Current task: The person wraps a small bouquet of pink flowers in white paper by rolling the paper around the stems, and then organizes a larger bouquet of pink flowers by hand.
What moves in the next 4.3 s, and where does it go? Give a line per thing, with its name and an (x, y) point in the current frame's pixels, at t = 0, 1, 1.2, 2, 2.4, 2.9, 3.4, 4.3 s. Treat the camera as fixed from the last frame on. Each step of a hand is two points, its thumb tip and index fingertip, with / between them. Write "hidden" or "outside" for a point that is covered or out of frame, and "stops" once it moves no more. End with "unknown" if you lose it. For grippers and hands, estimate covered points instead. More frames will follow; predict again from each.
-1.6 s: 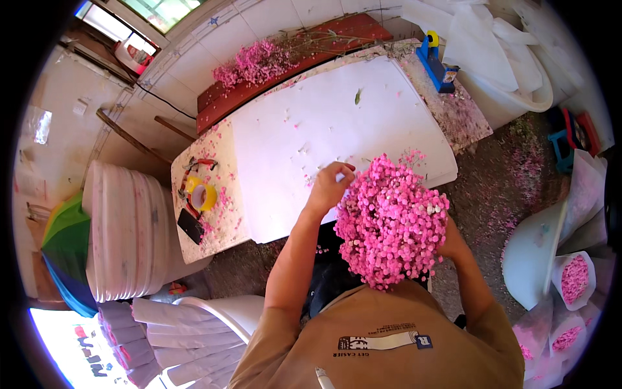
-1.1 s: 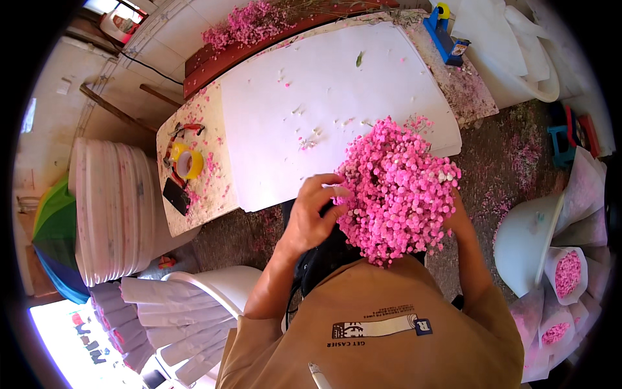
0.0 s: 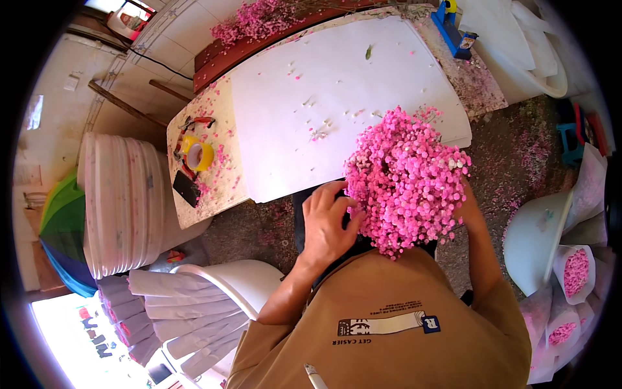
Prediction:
left hand: (358, 211)/(354, 201) (322, 192)/(320, 190) (342, 202)/(337, 195) (374, 206)/(374, 195) (341, 193)/(334, 195) (378, 204)/(383, 196) (376, 207)/(375, 202) (396, 234)/(397, 223)

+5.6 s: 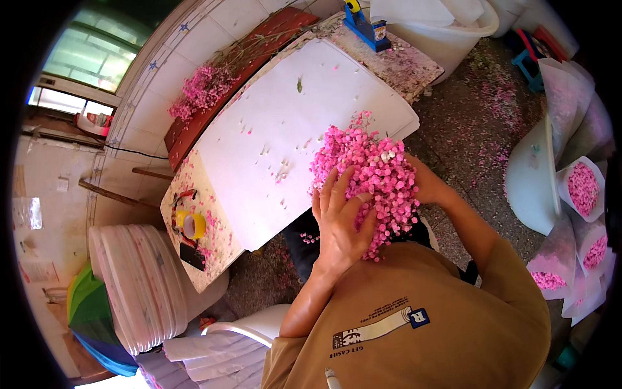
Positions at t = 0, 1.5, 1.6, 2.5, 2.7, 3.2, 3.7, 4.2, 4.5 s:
left hand: (370, 211)/(369, 203) (371, 192)/(372, 179) (370, 191)/(371, 181) (391, 224)/(387, 218) (387, 227)/(387, 222) (390, 236)/(386, 236) (396, 230)/(397, 225) (389, 173)/(387, 167) (386, 188)/(392, 188)

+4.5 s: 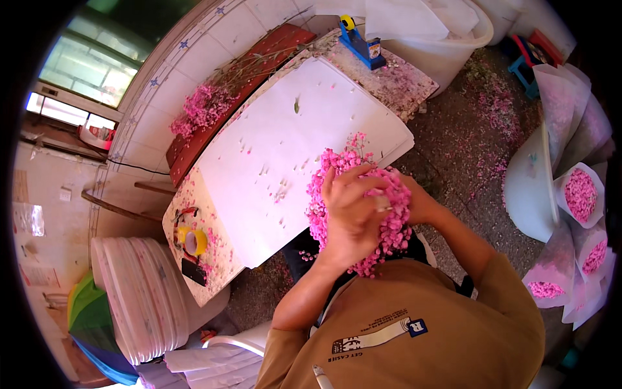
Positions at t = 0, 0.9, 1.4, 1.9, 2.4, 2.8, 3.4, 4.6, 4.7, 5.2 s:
left hand: (379, 210)/(385, 211) (370, 201)/(372, 194) (359, 187)/(354, 169) (381, 202)/(377, 192) (383, 204)/(379, 200) (381, 202)/(383, 195) (384, 198)/(381, 194) (267, 198)/(262, 178) (301, 190)/(302, 179) (291, 173)/(279, 157)

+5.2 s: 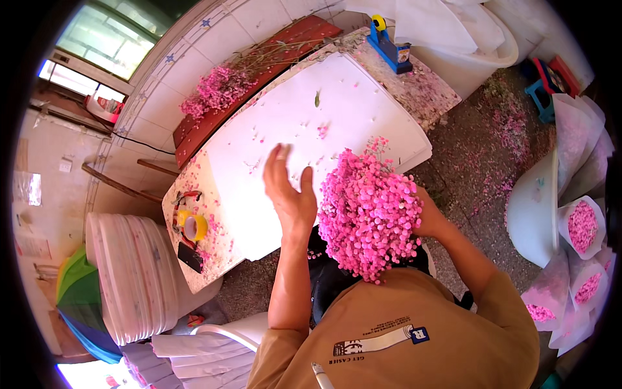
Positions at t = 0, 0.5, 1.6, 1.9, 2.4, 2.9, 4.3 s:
large bouquet of pink flowers: (369, 214) (373, 214) (376, 217) (368, 214) (381, 209) (387, 203) (328, 154)
left hand: (308, 168)/(297, 151) (352, 193)/(355, 186) (375, 186)/(372, 182) (395, 207)/(397, 202) (334, 242)/(335, 228) (357, 239)/(363, 222) (313, 213)/(310, 195)
right hand: (392, 213)/(388, 182) (389, 215)/(386, 185) (389, 215)/(385, 183) (387, 217)/(383, 189) (403, 214)/(402, 185) (421, 202)/(415, 178) (387, 163)/(386, 110)

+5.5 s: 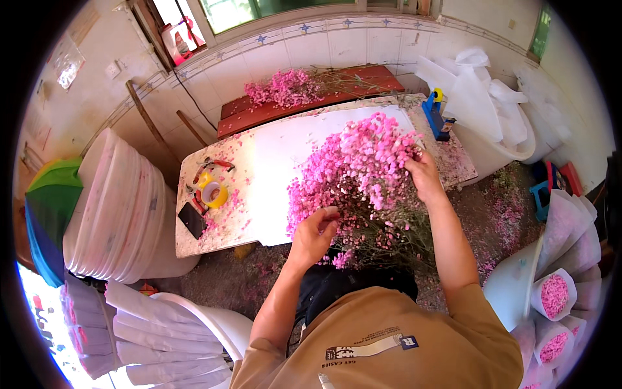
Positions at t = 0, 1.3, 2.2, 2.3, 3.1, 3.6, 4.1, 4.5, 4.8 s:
large bouquet of pink flowers: (364, 193) (357, 199) (353, 199) (354, 195) (347, 206) (342, 209) stops
left hand: (337, 223)/(337, 211) (331, 200)/(337, 200) (323, 223)/(324, 225) (311, 235)/(309, 234) (340, 246)/(332, 224) (290, 219)/(283, 210) (327, 224)/(323, 219) (283, 233)/(290, 238) (296, 238)/(300, 244)
right hand: (401, 157)/(396, 145) (361, 228)/(362, 223) (384, 195)/(386, 194) (379, 199)/(381, 198) (379, 219)/(372, 180) (370, 248)/(380, 188) (376, 231)/(378, 201) (347, 210)/(350, 196) (338, 215)/(342, 207)

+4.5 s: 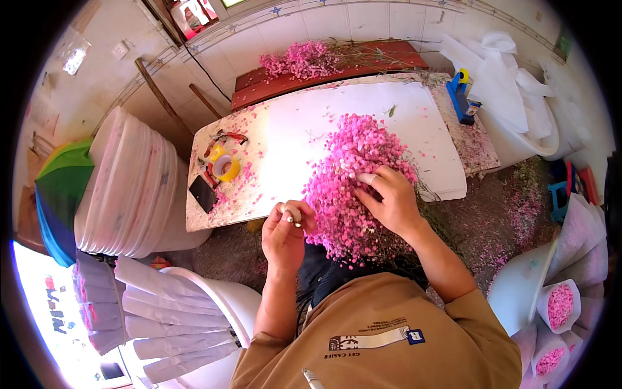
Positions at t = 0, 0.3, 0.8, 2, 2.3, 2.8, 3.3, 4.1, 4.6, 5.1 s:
left hand: (290, 214)/(298, 219) (304, 220)/(309, 226) (318, 202)/(323, 213) (344, 192)/(343, 187) (318, 182)/(318, 186) (335, 206)/(335, 196) (320, 214)/(318, 215) (288, 182)/(292, 183) (275, 199)/(275, 203) (319, 153)/(327, 158)
right hand: (361, 191)/(365, 176) (351, 195)/(356, 187) (373, 192)/(377, 186) (369, 187)/(372, 183) (366, 187)/(371, 183) (364, 190)/(368, 186) (363, 192)/(367, 188) (359, 204)/(361, 199) (359, 202)/(361, 196) (355, 211)/(356, 205)

